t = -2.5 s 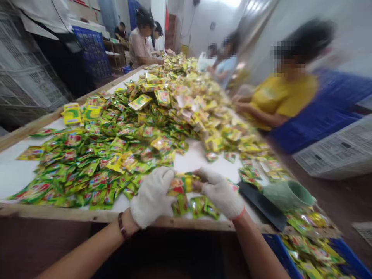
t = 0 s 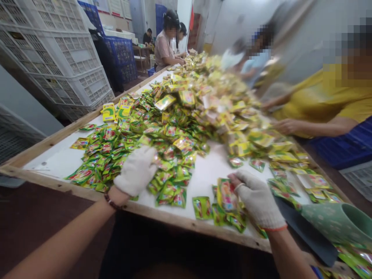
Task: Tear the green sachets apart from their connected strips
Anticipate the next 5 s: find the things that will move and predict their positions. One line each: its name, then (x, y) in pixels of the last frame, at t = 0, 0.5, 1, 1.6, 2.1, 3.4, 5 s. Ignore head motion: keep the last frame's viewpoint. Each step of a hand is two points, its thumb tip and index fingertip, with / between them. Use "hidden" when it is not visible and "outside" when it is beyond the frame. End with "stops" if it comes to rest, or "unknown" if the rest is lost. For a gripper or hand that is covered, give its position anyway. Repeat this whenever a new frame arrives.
yellow snack pouch: (227, 195) (244, 195) stops
bunch of green sachets: hidden (184, 156) (185, 170) (192, 173) (199, 174) (222, 187) hidden
left hand: (158, 161)/(157, 158) (161, 159)/(159, 151) (173, 167)/(170, 160) (197, 174)/(190, 169) (202, 170)/(192, 167) (192, 194)/(202, 177) (203, 194)/(198, 178)
right hand: (228, 176)/(226, 177) (187, 162)/(190, 159) (195, 170)/(195, 162) (198, 173)/(198, 178) (201, 174)/(204, 171) (224, 186)/(221, 181) (211, 186)/(205, 176)

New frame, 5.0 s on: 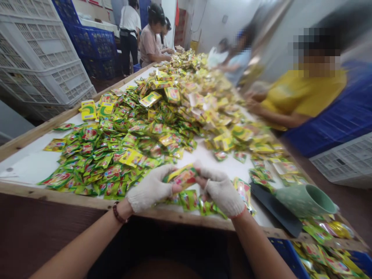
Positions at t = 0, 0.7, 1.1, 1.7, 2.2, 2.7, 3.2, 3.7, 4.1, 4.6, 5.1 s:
yellow snack pouch: (183, 177) (178, 178) (184, 186) (193, 186) (193, 198) (193, 199) (208, 192) (228, 187) (245, 185) stops
bunch of green sachets: hidden hidden hidden hidden hidden hidden hidden hidden (200, 178) (189, 178) (187, 187)
left hand: (187, 186)/(183, 173) (185, 177)/(181, 175) (180, 182)/(174, 172) (193, 183)/(195, 170) (194, 186)/(194, 184) (193, 188)/(194, 192) (190, 183)/(192, 178) (183, 191)/(187, 187) (187, 172)/(184, 181) (131, 154)/(130, 154) (187, 182)/(183, 180)

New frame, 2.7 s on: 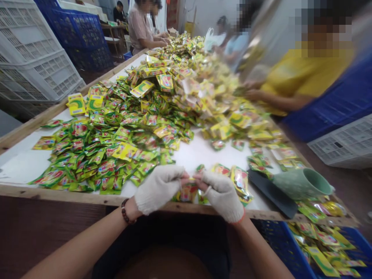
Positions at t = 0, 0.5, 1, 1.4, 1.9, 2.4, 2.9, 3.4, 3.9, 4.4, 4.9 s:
yellow snack pouch: (188, 190) (203, 182) (225, 176) (241, 174) stops
yellow snack pouch: hidden hidden hidden hidden hidden hidden (216, 130) (216, 132) (223, 132) (191, 173) (184, 181)
bunch of green sachets: hidden hidden hidden (196, 168) (186, 170) (183, 178) hidden hidden hidden hidden (197, 181)
left hand: (188, 179)/(189, 183) (185, 174)/(188, 169) (181, 182)/(184, 178) (181, 164)/(179, 172) (124, 148)/(123, 149) (182, 173)/(178, 171) (188, 158)/(185, 154) (191, 159)/(189, 160) (190, 162)/(188, 162) (194, 187)/(194, 172) (170, 189)/(183, 171)
right hand: (197, 182)/(192, 177) (213, 171)/(208, 165) (227, 176)/(222, 172) (190, 171)/(189, 166) (186, 168)/(186, 166) (184, 178)/(186, 175) (218, 136)/(217, 132) (218, 136)/(216, 135) (225, 135)/(225, 136) (210, 177)/(204, 178) (197, 179)/(196, 179)

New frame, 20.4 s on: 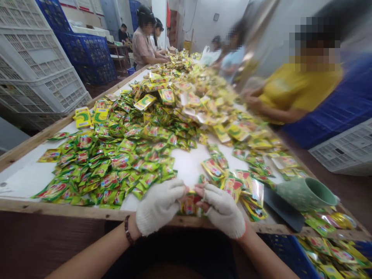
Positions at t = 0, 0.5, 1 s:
yellow snack pouch: (189, 202) (230, 189) (231, 183)
stack of filled yellow pouches: (248, 194) (251, 187) (244, 184)
left hand: (181, 195)/(188, 196) (207, 167)/(203, 165) (239, 173)/(226, 170)
right hand: (201, 200)/(191, 190) (248, 178)/(249, 178) (242, 185)/(246, 184)

